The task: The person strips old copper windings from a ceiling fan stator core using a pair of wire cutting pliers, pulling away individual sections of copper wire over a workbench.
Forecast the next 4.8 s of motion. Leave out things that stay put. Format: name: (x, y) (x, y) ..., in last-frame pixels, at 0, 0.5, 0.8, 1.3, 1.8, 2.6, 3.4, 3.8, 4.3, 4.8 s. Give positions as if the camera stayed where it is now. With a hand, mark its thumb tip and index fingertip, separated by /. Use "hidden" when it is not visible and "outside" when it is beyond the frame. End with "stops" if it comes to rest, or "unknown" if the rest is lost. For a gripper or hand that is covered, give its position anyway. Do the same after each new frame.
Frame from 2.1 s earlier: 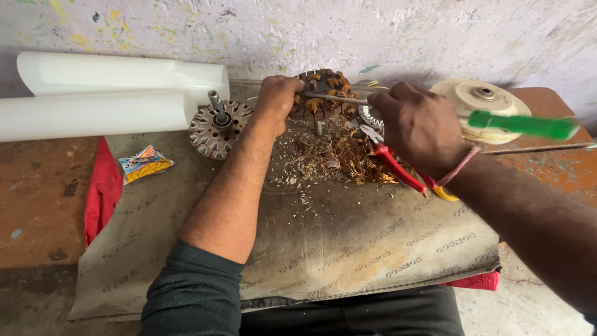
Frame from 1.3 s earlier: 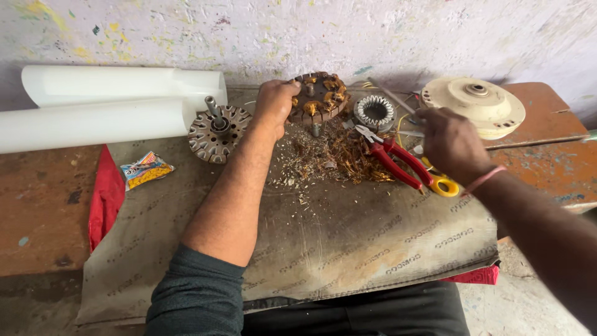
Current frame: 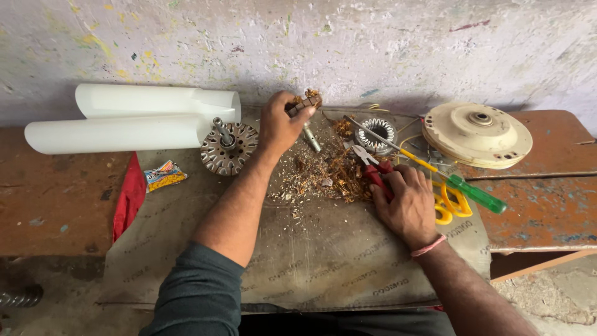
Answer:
fan stator with copper windings: (302, 108) (325, 133) (322, 137) (321, 142) (319, 142) (320, 140) (321, 136) stops
red-handled cutting pliers: (376, 171) (376, 171) (376, 171) (376, 171) (376, 171) (374, 171) (379, 125) (371, 140) (360, 123) (346, 125)
left hand: (311, 110)/(299, 100) (321, 137)/(313, 127) (318, 143)/(320, 121) (326, 134)/(320, 138) (324, 129)/(313, 134) (317, 151)/(322, 128) (333, 143)/(321, 121) (328, 151)/(326, 125) stops
right hand: (375, 188)/(386, 178) (376, 190)/(390, 176) (375, 189)/(390, 176) (374, 190)/(388, 178) (373, 191)/(389, 180) (376, 193)/(389, 185) (386, 134)/(373, 126) (373, 156)/(368, 144) (385, 150)/(381, 137) (368, 150)/(368, 140)

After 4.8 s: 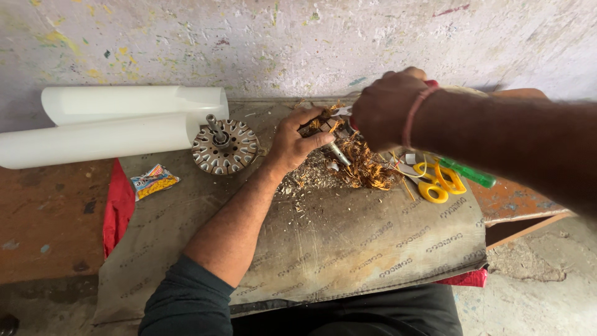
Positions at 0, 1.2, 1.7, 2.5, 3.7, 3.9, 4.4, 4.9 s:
red-handled cutting pliers: (359, 114) (374, 137) (372, 144) (401, 152) (369, 148) (367, 151) (383, 175) (395, 163)
right hand: (381, 137)/(378, 128) (379, 159)/(377, 152) (369, 164)/(381, 166) (394, 170)/(405, 167) (364, 170)/(375, 162) (359, 172)/(370, 177) (377, 191)/(376, 196) (394, 182)/(399, 179)

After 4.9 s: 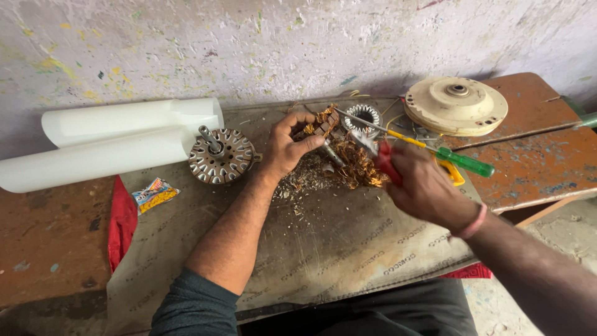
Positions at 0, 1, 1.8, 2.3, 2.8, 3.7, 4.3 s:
red-handled cutting pliers: (384, 157) (346, 130) (363, 158) (399, 139) (382, 155) (358, 144) (354, 146)
left hand: (324, 141)/(316, 120) (319, 139)/(315, 120) (323, 141)/(316, 120) (319, 146)/(320, 124) (320, 144)/(321, 119) (312, 126)/(313, 123) (312, 119)/(306, 134)
right hand: (385, 176)/(390, 172) (358, 147)/(354, 142) (360, 171)/(363, 181) (391, 155)/(404, 151) (379, 169)/(388, 157) (370, 163)/(377, 146) (368, 165)/(374, 147)

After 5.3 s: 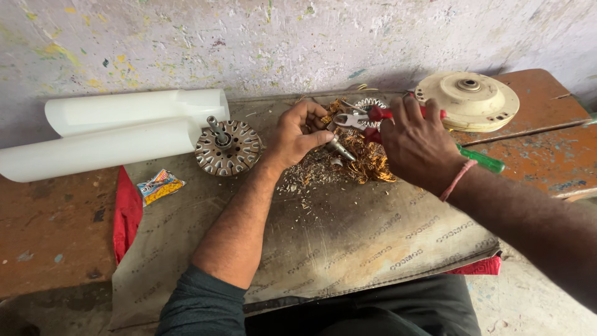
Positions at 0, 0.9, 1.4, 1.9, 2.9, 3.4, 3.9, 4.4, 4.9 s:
red-handled cutting pliers: (375, 123) (369, 140) (370, 142) (379, 137) (366, 146) (372, 136) (359, 144) (363, 150) (368, 148)
right hand: (387, 138)/(393, 125) (361, 155)/(369, 167) (371, 161)/(377, 153) (391, 156)/(398, 143) (372, 146)/(360, 157) (379, 154)/(384, 140) (365, 163)/(374, 148) (357, 160)/(359, 169) (363, 166)/(368, 167)

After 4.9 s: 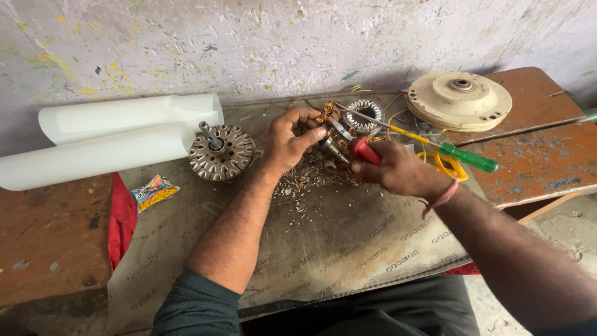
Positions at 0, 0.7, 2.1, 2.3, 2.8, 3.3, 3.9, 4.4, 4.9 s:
fan stator with copper windings: (319, 124) (318, 121) (318, 122) (320, 121) (328, 119) (326, 122) (326, 122) (319, 111) (299, 115)
red-handled cutting pliers: (361, 148) (360, 139) (363, 143) (365, 139) (371, 145) (413, 144) (363, 92) (363, 103) (354, 112)
left hand: (322, 132)/(319, 117) (321, 131)/(318, 116) (321, 133)/(321, 110) (317, 130)/(320, 113) (325, 127)/(324, 118) (323, 129)/(320, 119) (324, 124)/(321, 114) (319, 118)/(311, 106) (300, 116)/(294, 110)
right hand: (356, 166)/(362, 167) (371, 156)/(368, 135) (360, 167)/(365, 158) (369, 160)/(371, 147) (377, 162)/(380, 158) (409, 167)/(418, 150) (367, 116)/(368, 97) (367, 122)/(368, 106) (363, 135)/(357, 113)

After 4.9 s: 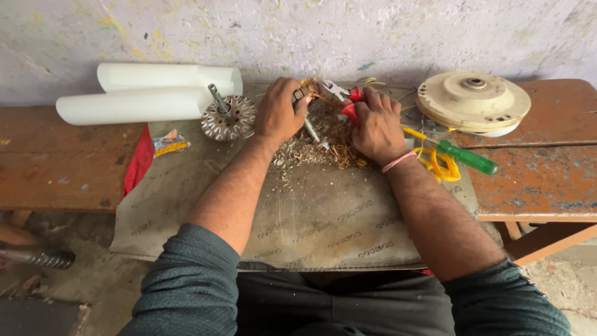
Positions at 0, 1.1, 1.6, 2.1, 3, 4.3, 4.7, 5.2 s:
red-handled cutting pliers: (352, 102) (326, 113) (321, 118) (337, 123) (332, 104) (335, 108) (325, 114) (328, 122)
left hand: (304, 100)/(299, 94) (310, 106)/(298, 93) (312, 106)/(298, 93) (307, 91)/(299, 99) (303, 91)/(306, 88) (300, 89)/(305, 87) stops
right hand: (358, 125)/(354, 104) (333, 138)/(343, 112) (325, 138)/(337, 124) (335, 117)/(332, 133) (340, 137)/(344, 110) (342, 133)/(347, 118) (330, 141)/(343, 118) (319, 131)/(321, 131)

